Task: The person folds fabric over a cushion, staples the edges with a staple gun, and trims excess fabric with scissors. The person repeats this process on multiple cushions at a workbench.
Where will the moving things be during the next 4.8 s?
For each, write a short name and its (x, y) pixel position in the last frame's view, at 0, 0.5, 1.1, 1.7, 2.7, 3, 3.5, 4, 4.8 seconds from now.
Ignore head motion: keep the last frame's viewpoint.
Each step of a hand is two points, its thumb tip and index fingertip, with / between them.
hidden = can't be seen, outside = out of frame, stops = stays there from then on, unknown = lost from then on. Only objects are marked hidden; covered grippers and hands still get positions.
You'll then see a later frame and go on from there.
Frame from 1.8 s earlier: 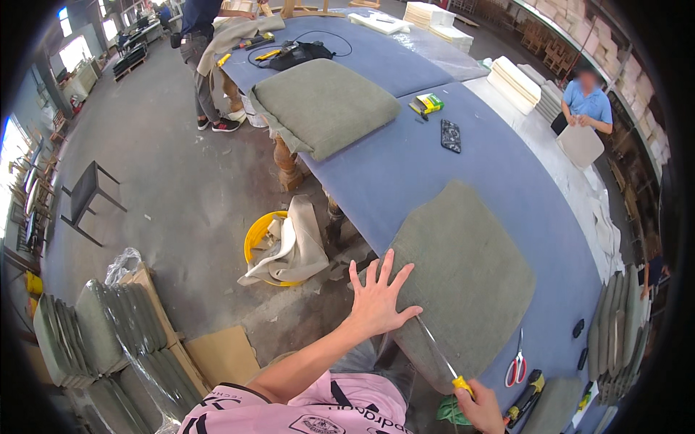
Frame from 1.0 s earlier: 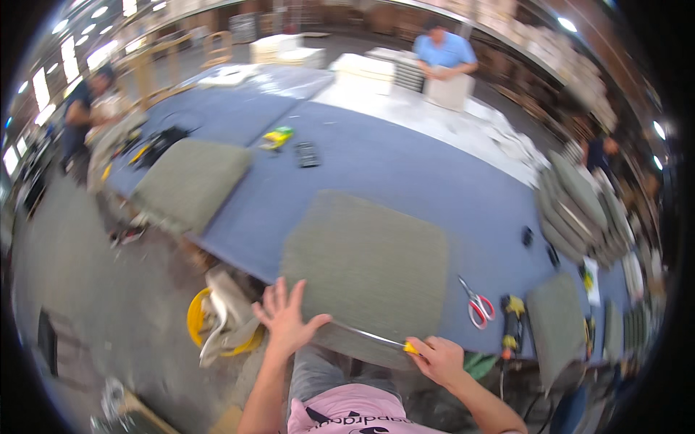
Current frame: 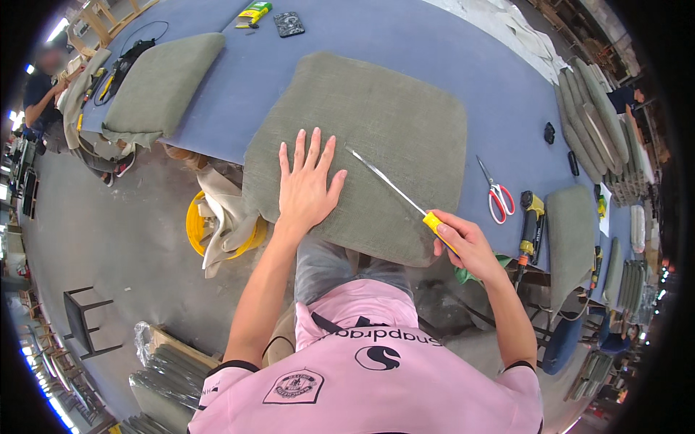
long yellow-handled screwdriver: (415, 206) (417, 203) (415, 194) (417, 195) (437, 171) (433, 187) (428, 171) (400, 243) (437, 164)
left hand: (342, 173)/(335, 139) (346, 179)/(351, 148) (344, 178)/(349, 147) unknown
right hand: (441, 226)/(428, 214) (442, 219)/(429, 214) (433, 224)/(432, 197) (437, 218)/(429, 207) (467, 175)/(466, 194) (457, 204)/(450, 210) (455, 189)/(458, 178) (430, 245)/(429, 231) (451, 190)/(453, 178)

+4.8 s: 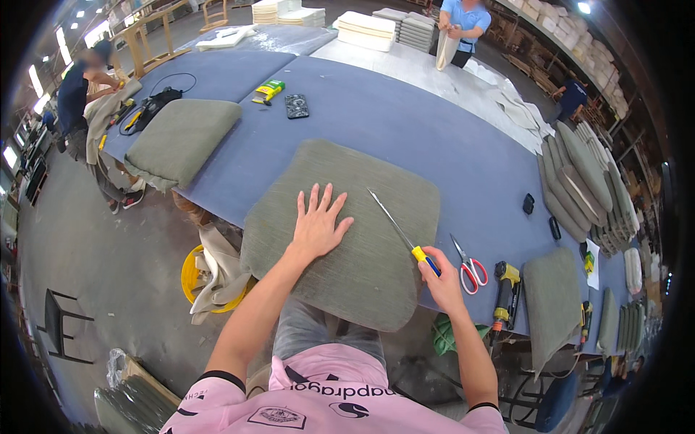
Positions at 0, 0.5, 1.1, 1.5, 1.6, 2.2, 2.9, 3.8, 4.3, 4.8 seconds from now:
long yellow-handled screwdriver: (408, 241) (410, 223) (422, 226) (409, 221) (411, 220) (410, 220) (425, 212) (472, 211) (471, 194) (471, 194)
left hand: (348, 220)/(341, 193) (352, 204)/(356, 181) (356, 207)/(359, 182) (352, 203)/(344, 177) (354, 203)/(347, 178) (355, 205)/(347, 178) (357, 202)/(355, 176) (169, 314)/(152, 297) (301, 236)/(296, 206) (314, 240)/(311, 220)
right hand: (419, 264)/(423, 252) (419, 234)/(421, 226) (425, 231)/(422, 221) (419, 239)/(421, 224) (421, 236)/(422, 223) (417, 239)/(417, 226) (427, 227)/(429, 223) (463, 246)/(460, 235) outside outside/(394, 433)

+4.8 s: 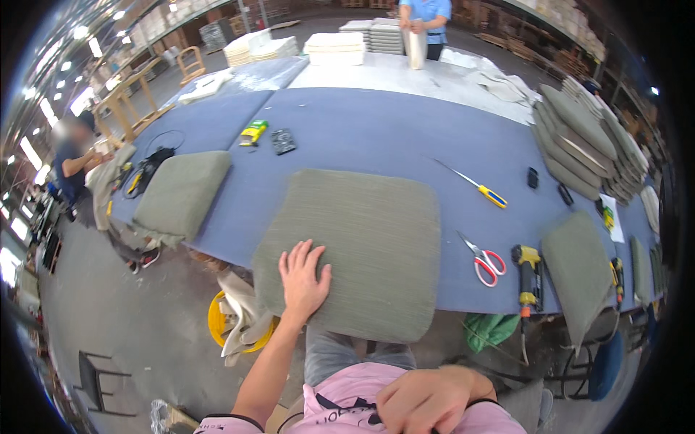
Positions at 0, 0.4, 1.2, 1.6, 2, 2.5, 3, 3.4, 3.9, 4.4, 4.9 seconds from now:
grey-green fabric cushion: (352, 252) (352, 252) (352, 252) (352, 252) (352, 252) (352, 252) (352, 252) (352, 252) (363, 254) (375, 244) (348, 237)
left hand: (328, 267)/(321, 248) (333, 267)/(328, 249) (319, 267)/(313, 252) (327, 283)/(327, 268) (325, 260)/(325, 246) (324, 260)/(323, 245) (324, 260)/(323, 245) (321, 262)/(321, 248) (295, 251)/(279, 266) (305, 307)/(320, 316) (357, 331)/(357, 318)
right hand: outside outside (408, 426)/outside outside (443, 420)/outside outside outside outside (456, 313)/(456, 303) (480, 258)/(491, 248) (406, 258)/(408, 236)

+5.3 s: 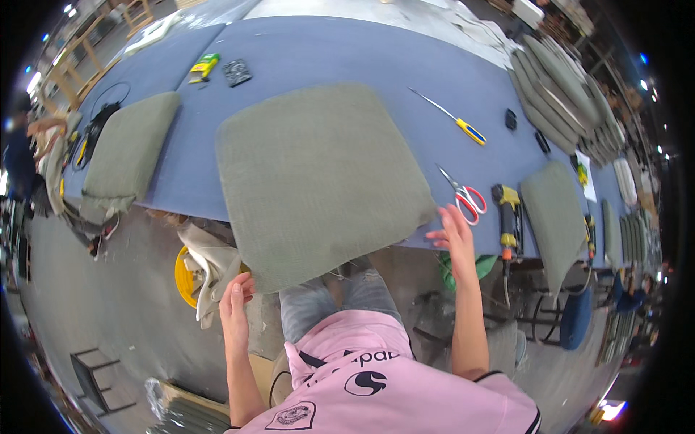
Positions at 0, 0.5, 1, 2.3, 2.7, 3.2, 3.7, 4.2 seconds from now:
grey-green fabric cushion: (320, 182) (326, 197) (320, 191) (289, 97) (303, 99) (315, 98) (309, 108) (310, 121)
yellow and black staple gun: (508, 217) (508, 217) (508, 217) (508, 217) (508, 217) (513, 204) (425, 175) (391, 148)
left hand: (236, 283)/(249, 279) (262, 287)/(280, 301) (280, 290)/(292, 303) (330, 22)/(324, 33) (337, 35)/(328, 36) (347, 46)/(341, 36) (322, 73)/(338, 32) (322, 90)/(348, 45)
right hand: (447, 217)/(447, 207) (443, 216)/(435, 226) (371, 256)/(361, 247) (329, 35)/(328, 75) (479, 154)/(488, 148) (497, 210)/(521, 202) (376, 193)/(377, 168) (349, 170)/(353, 162)

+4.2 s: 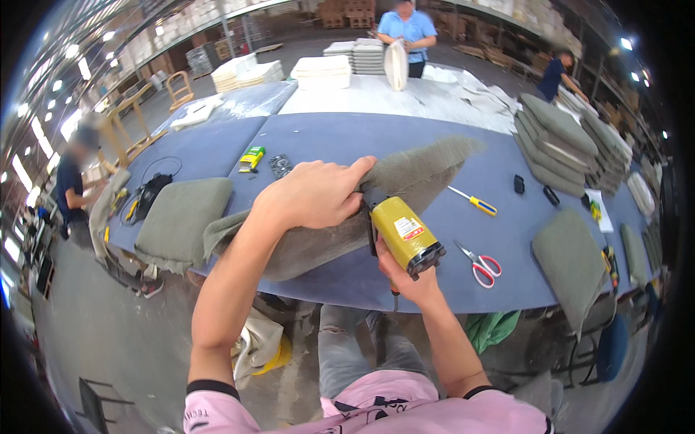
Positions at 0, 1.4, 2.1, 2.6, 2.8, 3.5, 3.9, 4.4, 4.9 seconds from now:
grey-green fabric cushion: (345, 217) (378, 301) (340, 278) (346, 248) (357, 229) (341, 269) (338, 271) (341, 297) (332, 260)
yellow and black staple gun: (402, 234) (500, 262) stops
left hand: (354, 197)/(369, 161) (295, 286)/(280, 270) (340, 379)/(343, 365) (329, 351)/(315, 296) (360, 336)/(337, 273) (319, 363)/(301, 348) (319, 354)/(307, 339) (284, 360)/(284, 355) (196, 242)/(185, 225)
right hand: (376, 253)/(379, 247) (450, 306)/(451, 286) (391, 250)/(393, 226) (409, 238)/(412, 230) (412, 230)/(406, 227) (401, 243)/(403, 225) (402, 237)/(414, 231) (408, 291)/(418, 288) (383, 340)/(383, 327)

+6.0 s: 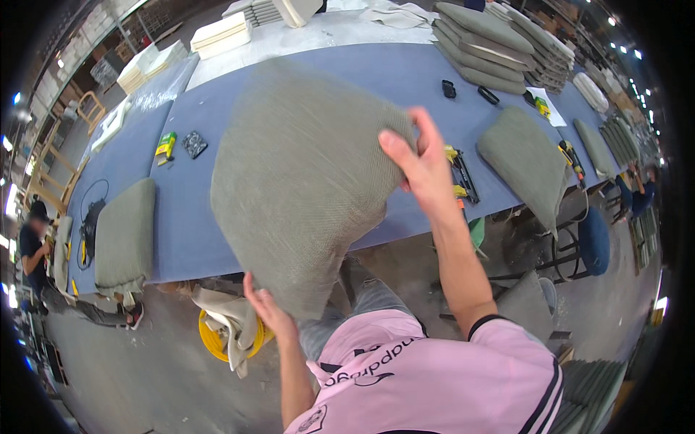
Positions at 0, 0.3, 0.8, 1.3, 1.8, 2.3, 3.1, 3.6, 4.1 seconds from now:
grey-green fabric cushion: (304, 179) (200, 159) (288, 211) (279, 208) (285, 215) (285, 218) (281, 210) (276, 215) (283, 213)
red and white scissors: hidden hidden (432, 177) (411, 162) (330, 255) (314, 260) (315, 259) (343, 295) (328, 305)
left hand: (262, 283)/(245, 270) (228, 225)/(235, 185) (285, 301)/(290, 289) (291, 277)/(296, 276) (296, 279)/(304, 287) (297, 280)/(305, 286) (295, 280)/(304, 286) (289, 294)/(280, 290) (287, 298)/(281, 296)
right hand: (382, 136)/(390, 127) (197, 190)/(186, 130) (441, 183)/(441, 170) (416, 174)/(411, 162) (339, 274)/(349, 239) (323, 276)/(329, 242) (323, 277)/(333, 245) (340, 309)/(362, 289) (317, 311)/(351, 318)

